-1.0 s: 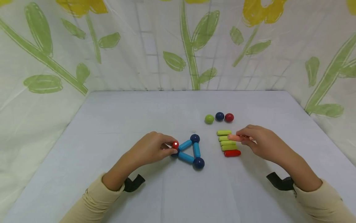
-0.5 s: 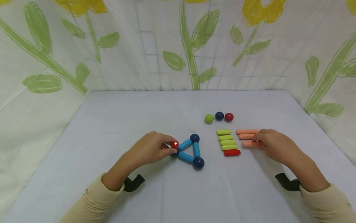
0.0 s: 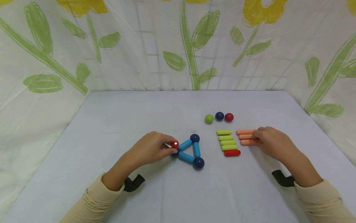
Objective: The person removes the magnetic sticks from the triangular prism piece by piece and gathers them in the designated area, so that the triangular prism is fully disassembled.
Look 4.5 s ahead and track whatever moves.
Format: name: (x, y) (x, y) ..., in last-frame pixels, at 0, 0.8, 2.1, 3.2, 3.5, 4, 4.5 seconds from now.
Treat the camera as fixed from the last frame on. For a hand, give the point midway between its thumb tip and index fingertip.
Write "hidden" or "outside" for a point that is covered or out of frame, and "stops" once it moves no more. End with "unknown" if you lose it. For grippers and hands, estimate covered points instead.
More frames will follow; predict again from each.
short red magnetic stick: (175, 146) (175, 146) (196, 147) (234, 160) (233, 159) hidden hidden
right hand: (253, 142) (204, 147) (189, 147) (233, 164) (232, 162) (208, 152) (193, 151)

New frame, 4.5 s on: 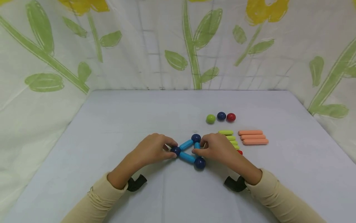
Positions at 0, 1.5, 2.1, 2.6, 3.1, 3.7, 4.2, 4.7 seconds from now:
light blue magnetic stick: (197, 149) (195, 153) (214, 156) (238, 165) stops
navy blue magnetic ball: (200, 164) (200, 164) (200, 164) (200, 164) (200, 164) (200, 164) (199, 174) (225, 137)
right hand: (195, 152) (192, 157) (211, 159) (234, 170) (236, 169) (202, 171) (193, 181) (218, 142)

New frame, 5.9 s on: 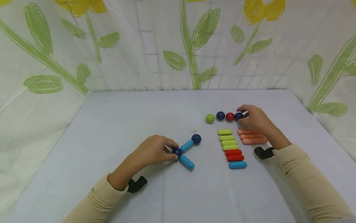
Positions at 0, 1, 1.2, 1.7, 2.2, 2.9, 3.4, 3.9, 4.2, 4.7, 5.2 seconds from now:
light blue magnetic stick: (187, 162) (184, 166) (181, 168) (179, 168) (182, 166) (182, 166) (183, 166) (183, 166) (184, 165) (193, 163) (192, 165)
light blue magnetic stick: (187, 146) (189, 149) (190, 152) (190, 155) (190, 152) (190, 152) (190, 152) (189, 152) (189, 151) (183, 150) (183, 152)
navy blue magnetic ball: (196, 139) (201, 145) (202, 150) (207, 152) (216, 133) (251, 114) (250, 119) (248, 116) (248, 115) (255, 119) (255, 119)
navy blue magnetic ball: (177, 152) (177, 154) (177, 154) (177, 153) (177, 153) (177, 153) (177, 153) (177, 153) (177, 153) (179, 160) (181, 164)
left hand: (175, 154) (176, 155) (175, 154) (174, 153) (175, 154) (175, 154) (175, 154) (175, 154) (175, 154) (176, 164) (178, 169)
right hand: (236, 116) (199, 146) (197, 153) (203, 155) (212, 134) (248, 113) (247, 118) (247, 116) (240, 115) (203, 151) (192, 166)

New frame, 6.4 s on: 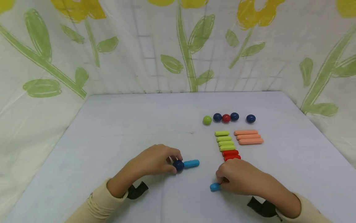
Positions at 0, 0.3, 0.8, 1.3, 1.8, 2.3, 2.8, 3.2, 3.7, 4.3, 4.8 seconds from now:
light blue magnetic stick: (217, 186) (236, 185) (237, 172) hidden hidden hidden hidden hidden (235, 170) stops
light blue magnetic stick: (191, 164) (192, 169) (192, 168) (193, 168) (190, 168) (199, 169) (199, 176) (216, 174) (239, 178) (240, 175) hidden
navy blue magnetic ball: (179, 165) (178, 166) (178, 166) (179, 166) (179, 167) (185, 170) (175, 163) (175, 163) (175, 164) (176, 164) (199, 165)
left hand: (177, 168) (176, 168) (176, 168) (177, 168) (176, 170) (176, 168) (177, 168) (176, 167) (176, 167) (178, 167) (181, 161)
right hand: (218, 189) (235, 188) (239, 174) (214, 168) (190, 171) (196, 172) (196, 178) (213, 178) (233, 184) (235, 179) (208, 169)

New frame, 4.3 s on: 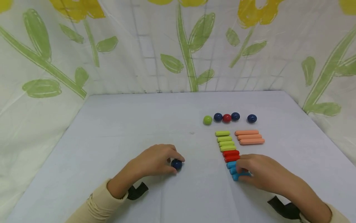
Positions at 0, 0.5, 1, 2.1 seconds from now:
navy blue magnetic ball: (176, 164) (200, 165) (214, 160) (245, 114)
left hand: (178, 168) (181, 162) (180, 163) (178, 163)
right hand: (236, 180) (208, 170) (209, 163) (242, 115)

